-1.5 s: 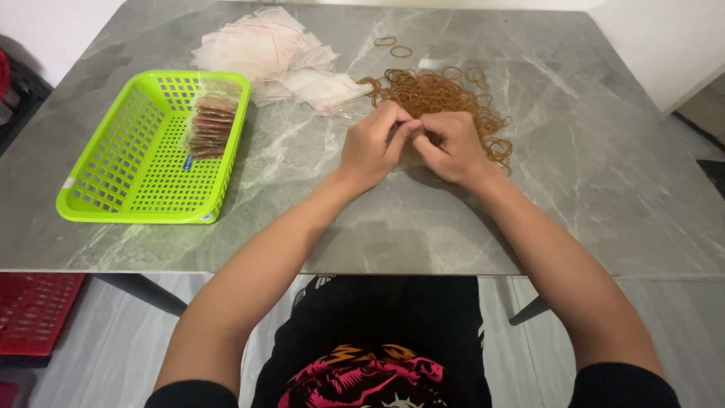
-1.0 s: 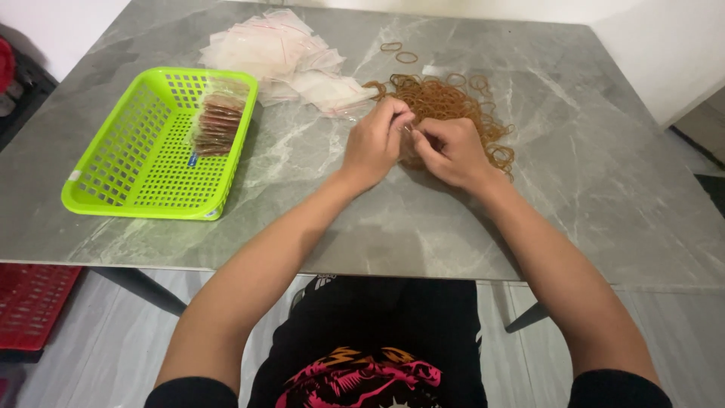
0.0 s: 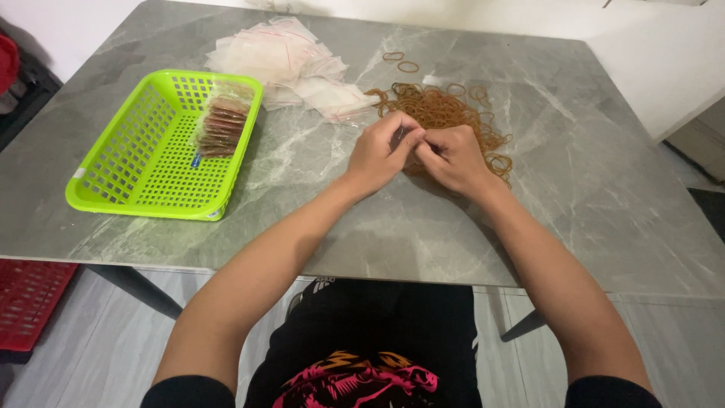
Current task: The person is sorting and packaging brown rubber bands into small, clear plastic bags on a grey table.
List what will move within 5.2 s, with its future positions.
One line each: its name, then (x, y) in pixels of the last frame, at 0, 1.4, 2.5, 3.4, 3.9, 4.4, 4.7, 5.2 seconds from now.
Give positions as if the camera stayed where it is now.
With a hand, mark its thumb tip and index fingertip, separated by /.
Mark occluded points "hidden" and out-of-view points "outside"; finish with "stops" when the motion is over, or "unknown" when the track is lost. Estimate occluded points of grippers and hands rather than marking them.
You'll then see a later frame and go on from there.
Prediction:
small clear zip bag with rubber bands: (412, 161) (410, 156) (408, 150) stops
left hand: (423, 129)/(419, 133) (418, 124)/(415, 124) (403, 116)/(410, 125) (403, 114)/(404, 124) (409, 117)/(410, 122) (411, 118)/(410, 121) (410, 120)/(413, 120) (414, 122)/(412, 123)
right hand: (420, 139)/(433, 159) (415, 134)/(431, 158) (414, 131)/(433, 160) (415, 132)/(414, 146) (418, 127)/(410, 129) (420, 127)/(412, 125) stops

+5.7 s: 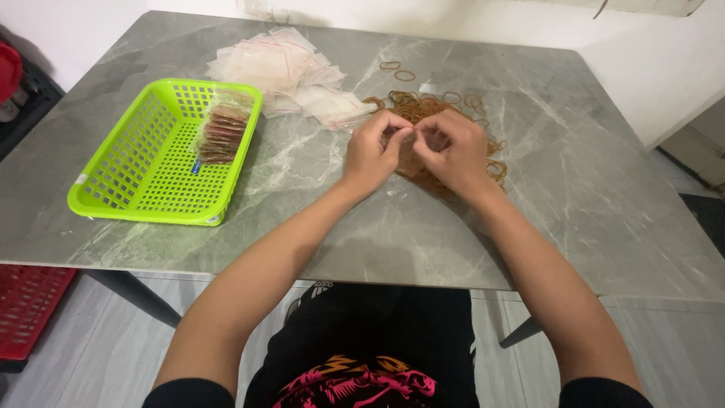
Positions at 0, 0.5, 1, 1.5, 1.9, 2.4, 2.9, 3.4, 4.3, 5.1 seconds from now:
left hand: (411, 128)/(411, 129) (406, 124)/(406, 125) (397, 116)/(398, 115) (396, 116)/(395, 114) (392, 116)/(396, 125) (410, 128)/(410, 133) (416, 132)/(414, 134) (416, 137)/(412, 136) (404, 125)/(399, 122) (404, 130)/(405, 123)
right hand: (418, 131)/(418, 132) (420, 126)/(422, 128) (430, 124)/(430, 125) (427, 127)/(426, 130) (414, 136)/(417, 138) (409, 137)/(411, 136) (414, 138)/(413, 140) (415, 143)/(416, 141) (392, 159)/(397, 172) (395, 162)/(399, 175)

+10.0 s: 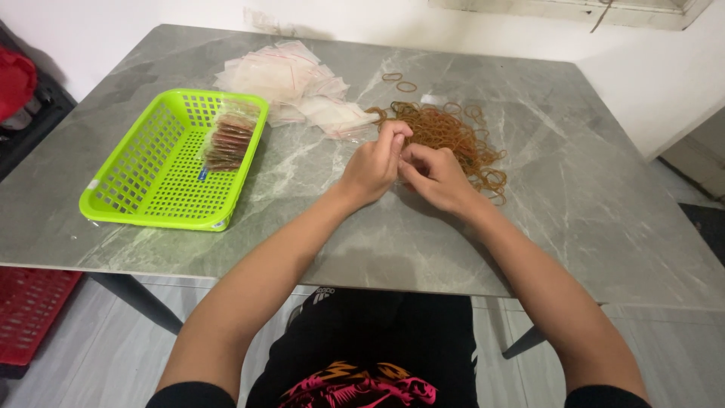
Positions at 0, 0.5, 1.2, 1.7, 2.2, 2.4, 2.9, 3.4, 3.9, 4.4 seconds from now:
small clear zip bag with rubber bands: (402, 161) (404, 168) (405, 165) (404, 166) (405, 167) (405, 167) (404, 154) (399, 148) (398, 146) (404, 154)
left hand: (401, 136)/(411, 132) (407, 137)/(409, 132) (402, 135)/(401, 140) (407, 138)/(404, 141) (407, 137)/(406, 143) (407, 137)/(406, 142) (396, 125)/(394, 128) (386, 118)/(385, 126) (382, 117)/(383, 124) (403, 128)/(397, 131)
right hand: (399, 162)/(401, 175) (404, 157)/(406, 169) (410, 150)/(408, 160) (410, 146)/(408, 146) (411, 144)/(412, 146) (412, 143)/(413, 144) (417, 143)/(417, 142) (419, 141)/(421, 141) (423, 141)/(424, 143) (425, 142)/(427, 143)

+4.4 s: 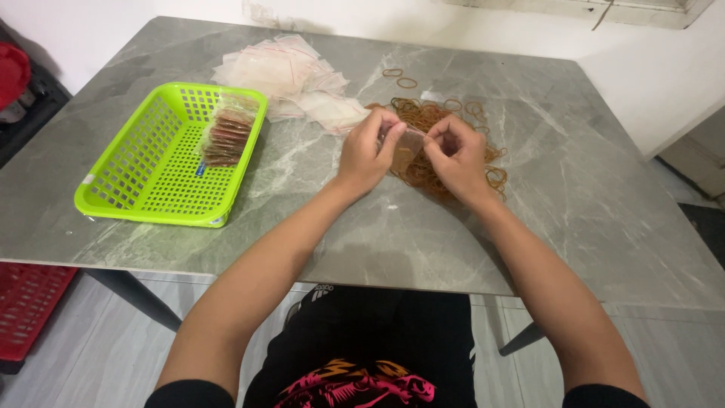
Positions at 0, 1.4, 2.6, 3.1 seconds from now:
left hand: (405, 124)/(399, 127) (415, 140)/(405, 140) (411, 135)/(414, 137) (408, 136)/(407, 138)
right hand: (427, 138)/(428, 139) (423, 137)/(425, 138) (411, 144)/(412, 141) (414, 140)/(412, 139)

